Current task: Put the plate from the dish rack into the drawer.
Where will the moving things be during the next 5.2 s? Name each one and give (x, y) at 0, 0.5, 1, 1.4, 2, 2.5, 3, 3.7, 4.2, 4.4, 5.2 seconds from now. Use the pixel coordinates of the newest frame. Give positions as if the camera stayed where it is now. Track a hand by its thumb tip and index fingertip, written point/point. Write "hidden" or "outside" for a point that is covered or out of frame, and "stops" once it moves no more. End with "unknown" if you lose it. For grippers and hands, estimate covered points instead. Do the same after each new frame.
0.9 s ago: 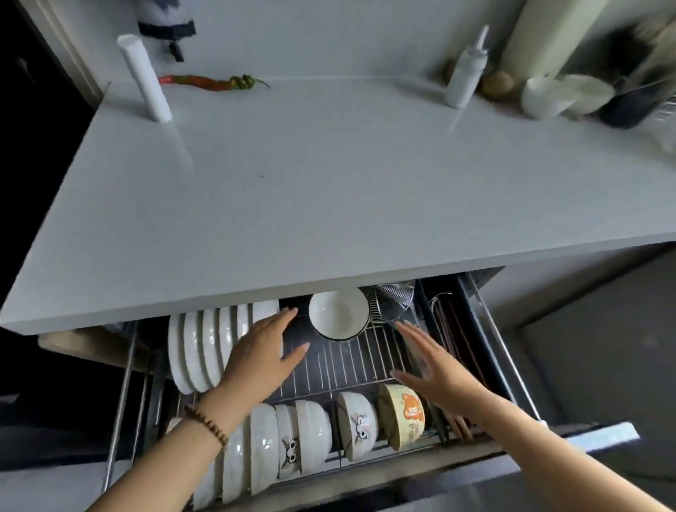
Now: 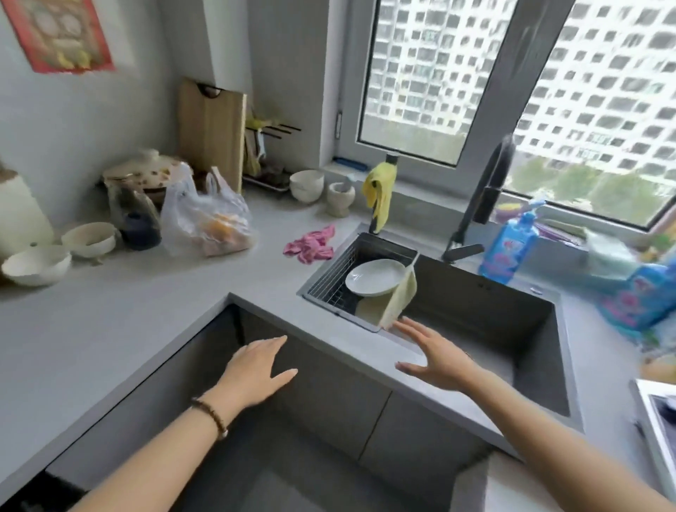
white ceramic plate: (375, 278) (375, 278) (375, 278) (376, 275) (379, 264) (360, 272) (194, 379) hidden outside outside outside
left hand: (299, 365)/(286, 329) (369, 293)/(362, 278) (371, 300)/(380, 289) (365, 289)/(383, 284) (373, 269)/(368, 274) (357, 263)/(361, 264) (170, 375)/(178, 358) unknown
right hand: (394, 363)/(394, 319) (393, 306)/(397, 285) (389, 307)/(393, 288) (389, 305)/(394, 288) (389, 304)/(394, 289) (357, 288)/(368, 271) (194, 452)/(214, 358) unknown

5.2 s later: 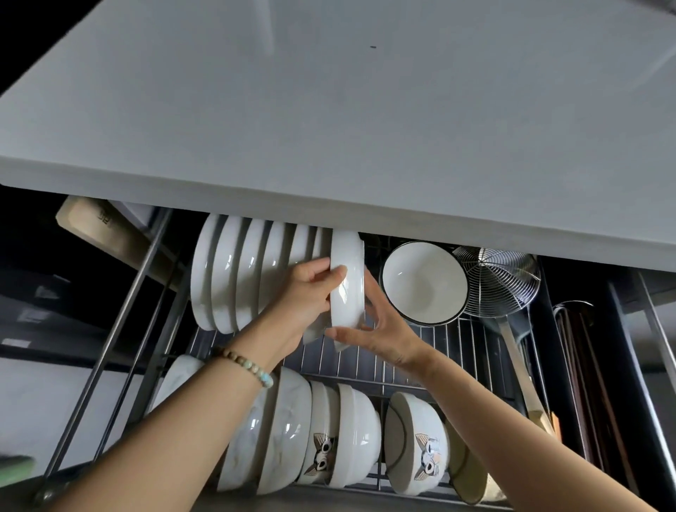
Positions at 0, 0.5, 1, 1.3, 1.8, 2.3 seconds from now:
left hand: (347, 270)/(357, 270) (350, 263)/(364, 260) (339, 276)/(361, 268) (343, 280)/(354, 263) (297, 301)/(291, 283) outside
right hand: (332, 339)/(349, 269) (325, 336)/(350, 264) (324, 331)/(344, 266) (326, 331)/(341, 268) (362, 352)/(375, 292) outside

